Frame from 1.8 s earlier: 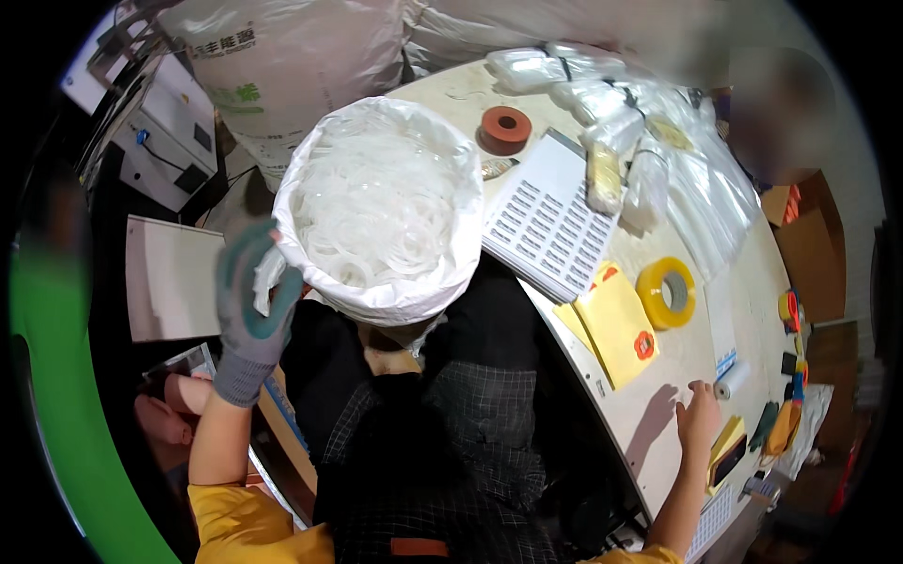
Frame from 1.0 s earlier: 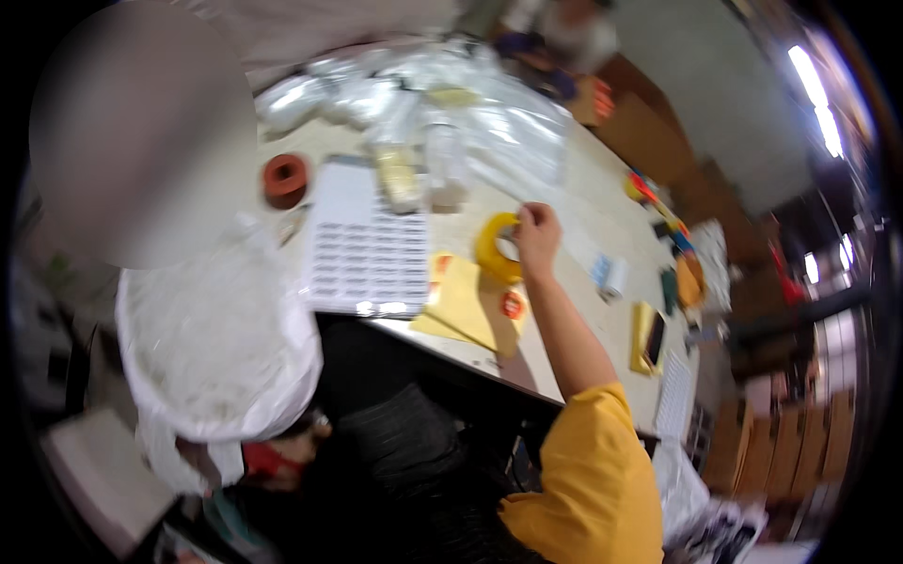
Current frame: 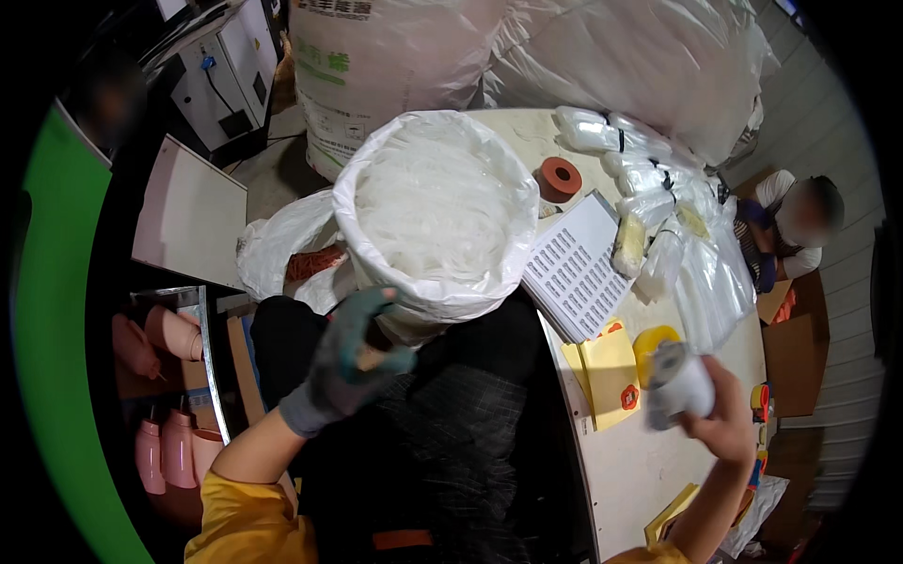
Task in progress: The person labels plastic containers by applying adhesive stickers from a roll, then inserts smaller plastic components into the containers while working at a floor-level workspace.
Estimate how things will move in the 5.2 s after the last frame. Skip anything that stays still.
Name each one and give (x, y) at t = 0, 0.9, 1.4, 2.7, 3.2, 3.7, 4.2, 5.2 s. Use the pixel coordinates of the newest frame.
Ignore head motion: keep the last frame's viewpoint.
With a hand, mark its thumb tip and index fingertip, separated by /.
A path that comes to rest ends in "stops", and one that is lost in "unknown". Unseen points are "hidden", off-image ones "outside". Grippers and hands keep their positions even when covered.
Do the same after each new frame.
roll of blue barcode labels: (680, 384) (359, 315) (360, 315) (364, 201) (381, 205) (372, 197) (377, 206) (385, 213)
left hand: (396, 346)/(388, 295) (441, 180)/(467, 174) (429, 188)/(469, 161) (324, 271)/(337, 259) (320, 272)/(339, 277) (319, 290)/(335, 292) (311, 306)/(325, 316) (314, 342)/(315, 339)
right hand: (682, 415)/(679, 370) (376, 347)/(360, 306) (377, 345)/(363, 305) (402, 212)/(402, 188) (390, 281)/(359, 293) (397, 210)/(405, 187) (396, 202)/(406, 185) (429, 311)/(418, 321)

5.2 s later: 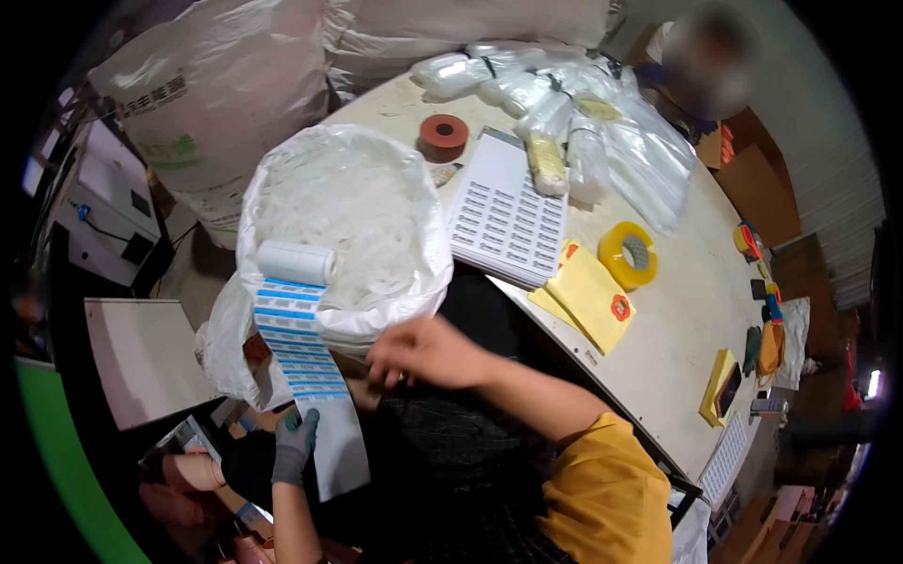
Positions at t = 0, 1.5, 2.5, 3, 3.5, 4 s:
roll of blue barcode labels: (295, 264) (286, 271) (324, 239) (290, 285) (301, 263) (301, 263)
small knife with wrapped handle: (443, 173) (644, 259) hidden hidden hidden hidden
left hand: (307, 415)/(307, 412) (436, 407)/(430, 381) (335, 334)/(321, 309) (285, 363)/(293, 353) (263, 501)/(258, 503) (289, 349)/(291, 343)
right hand: (375, 346)/(372, 358) (642, 268)/(647, 248) (411, 275)/(415, 252) (438, 258)/(440, 242) (452, 285)/(462, 253) (297, 381)/(298, 384)

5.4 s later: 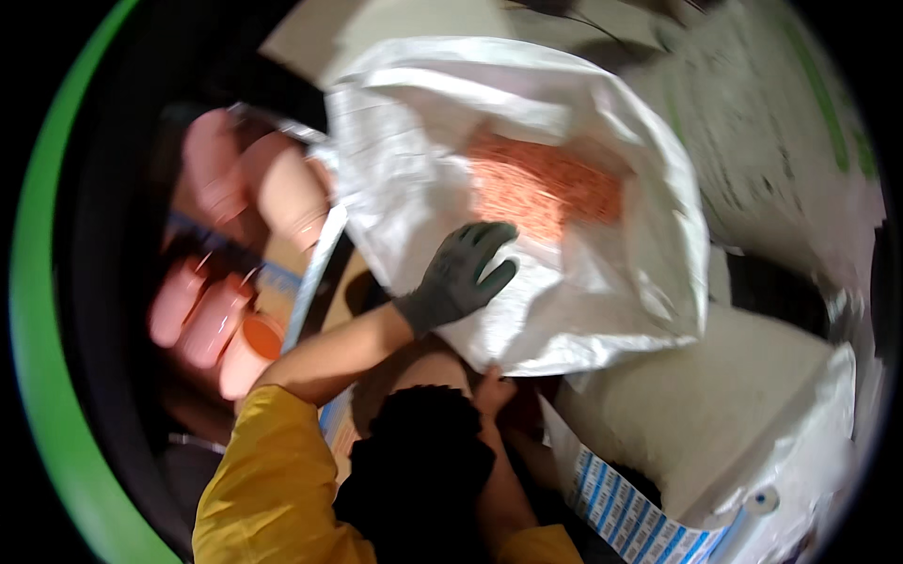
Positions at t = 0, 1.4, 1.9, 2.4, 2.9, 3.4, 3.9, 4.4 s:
white sack of pink plastic scraps: (522, 204) (527, 238) stops
pink plastic flask shell with handle: (286, 189) (388, 424) (471, 510) (489, 363) (472, 523) (496, 517) (495, 512) (492, 543)
clear plastic ring: hidden hidden hidden hidden outside (512, 560) (494, 549) outside
left hand: (497, 259)/(502, 225) outside outside (438, 561)/outside outside (478, 563)/outside outside outside
right hand: (488, 360)/(478, 367) outside outside outside outside outside outside outside

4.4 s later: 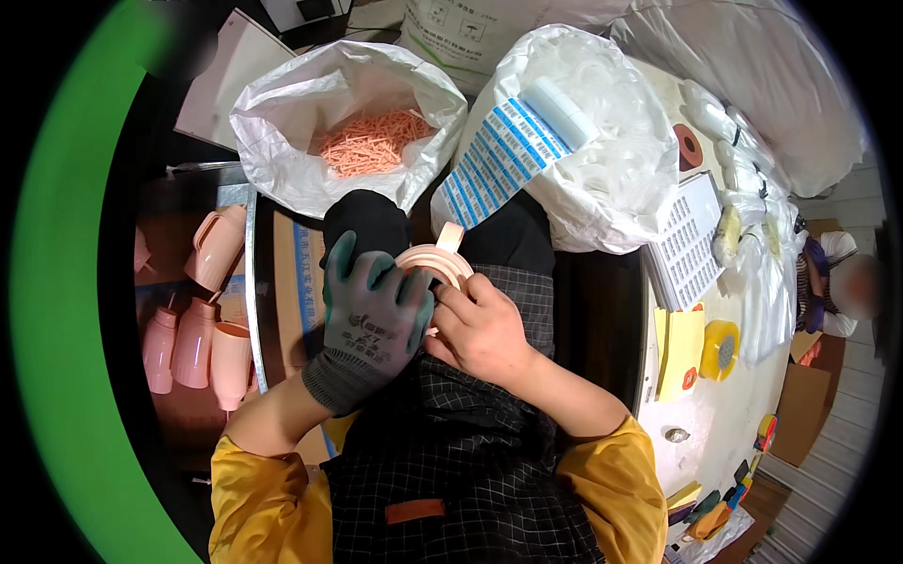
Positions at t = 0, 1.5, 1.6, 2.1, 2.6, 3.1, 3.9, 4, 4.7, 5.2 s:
pink plastic flask shell with handle: (432, 282) (457, 339) (458, 338) (466, 300) (469, 304) (439, 325) (447, 292) (447, 292) (447, 292) (445, 306)
small knife with wrapped handle: (676, 434) (676, 434) (676, 434) (676, 434) (676, 434) (676, 434) (700, 295) (690, 241) (712, 232) (503, 308)
small blue barcode sticker: hidden (469, 141) (468, 141) (404, 267) (414, 267) hidden hidden hidden hidden hidden
small black-print logo sticker: hidden hidden hidden hidden hidden hidden hidden (687, 230) (584, 260) (465, 293)
left hand: (426, 297)/(419, 270) (463, 139)/(464, 132) (461, 139)/(462, 132) (382, 273)/(380, 271) (376, 284)/(358, 260) (423, 332)/(421, 290) (623, 313)/(650, 275) (624, 302)/(648, 262) (628, 335)/(641, 292) (442, 345)/(439, 325)
right hand: (430, 336)/(443, 319) (513, 398)/(536, 315) (514, 398)/(538, 315) (492, 387)/(538, 319) (499, 388)/(545, 319) (478, 265)/(495, 234) (692, 296)/(705, 291) (681, 241)/(691, 245) (701, 233)/(710, 214) (488, 313)/(484, 288)

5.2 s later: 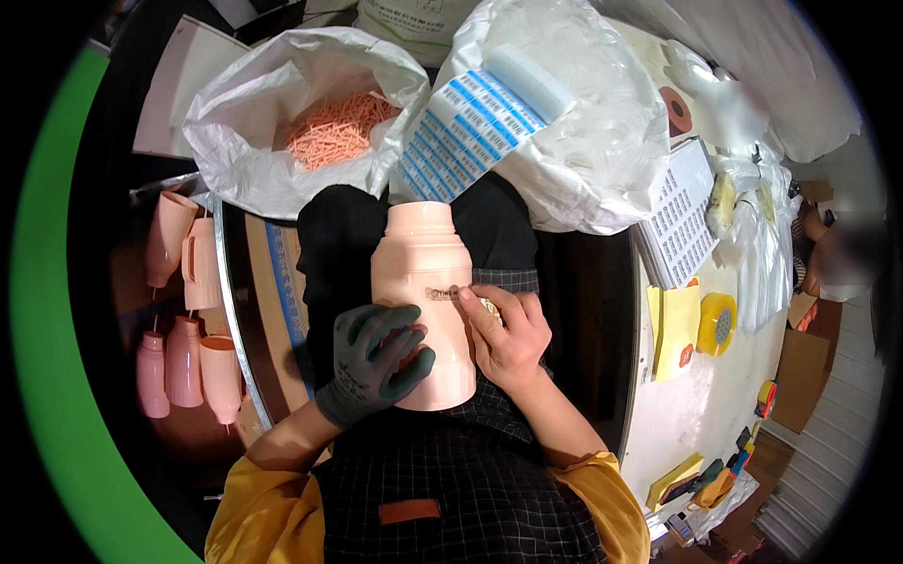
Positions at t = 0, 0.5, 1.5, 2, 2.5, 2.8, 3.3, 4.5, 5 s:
pink plastic flask shell with handle: (423, 306) (421, 314) (384, 316) (437, 279) (437, 279) (437, 279) (422, 299) (427, 289) (643, 260)
small knife with wrapped handle: (485, 306) (482, 313) (556, 351) (677, 364) (683, 361) (722, 382) (505, 330) (445, 339) (709, 403)
yellow sticker backing sheet: (679, 331) (679, 331) (679, 331) (679, 331) (671, 314) (671, 305) (678, 328) stops
small blue barcode sticker: hidden hidden (431, 381) (471, 361) (470, 361) (469, 361) (468, 360) hidden hidden
red flower-shaped sticker: (686, 355) (686, 355) (686, 355) (686, 355) (687, 349) (646, 338) (474, 294) (418, 298) (714, 278)
left hand: (424, 350)/(417, 331) (412, 360)/(409, 350) (347, 211)/(357, 204) (630, 358)/(658, 338) (627, 363)/(657, 343) (632, 371)/(651, 344) (405, 367)/(404, 329) (406, 353)/(409, 319) (448, 394)/(457, 361)
right hand: (470, 310)/(462, 287) (467, 314)/(456, 294) (532, 352)/(555, 335) (661, 365)/(671, 360) (666, 362)/(674, 353) (705, 386)/(721, 374) (484, 337)/(484, 309) (433, 359)/(445, 305) (666, 349)/(687, 338)

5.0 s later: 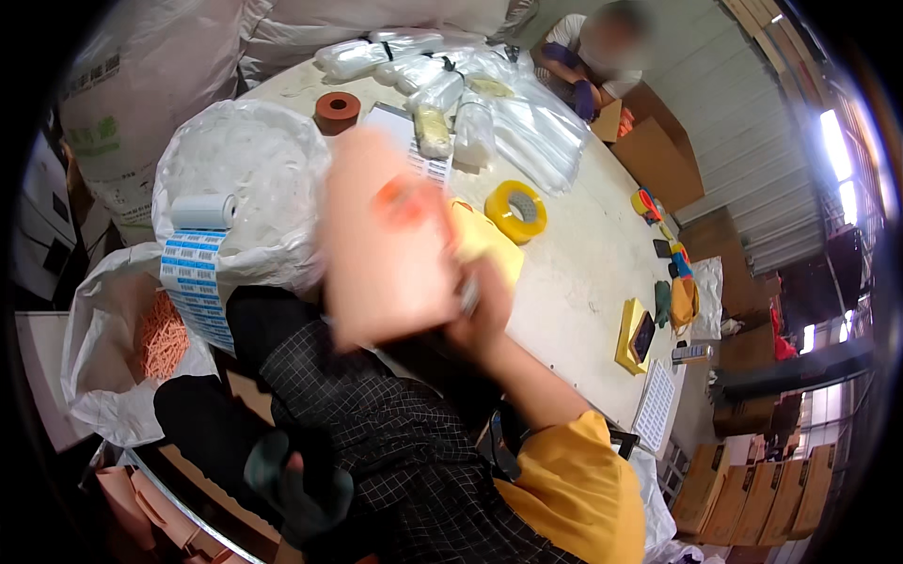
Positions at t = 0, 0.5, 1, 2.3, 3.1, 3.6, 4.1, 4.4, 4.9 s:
pink plastic flask shell with handle: (388, 240) (559, 66) (559, 66) (559, 66) (559, 66) (559, 66) hidden hidden hidden
pink plastic flask shell with handle: outside outside outside outside outside outside outside outside (211, 493)
small knife with wrapped handle: (468, 293) (470, 265) (438, 323) (489, 366) stops
yellow sticker backing sheet: (490, 243) (473, 246) (405, 342) hidden hidden hidden hidden hidden hidden
red flower-shaped sticker: (404, 203) (587, 132) (587, 132) hidden hidden hidden hidden hidden hidden
yellowish bundle of plastic bags: (432, 130) (432, 130) (432, 130) (432, 130) (424, 124) (372, 113) (365, 153) stops
left hand: (326, 461)/(286, 434) (352, 441)/(337, 410) (348, 439)/(342, 413) (583, 504)/(587, 465) (440, 265)/(425, 218) (431, 266)/(414, 227) (209, 456)/(182, 457) (243, 545)/(229, 545) (222, 534)/(207, 519)
right hand: (445, 284)/(447, 259) (460, 284)/(471, 260) (420, 328)/(417, 333) (325, 241)/(296, 239) (420, 134)/(445, 119) (371, 121)/(394, 105) (382, 243)/(394, 203) (352, 335)/(344, 294) (293, 499)/(218, 376)

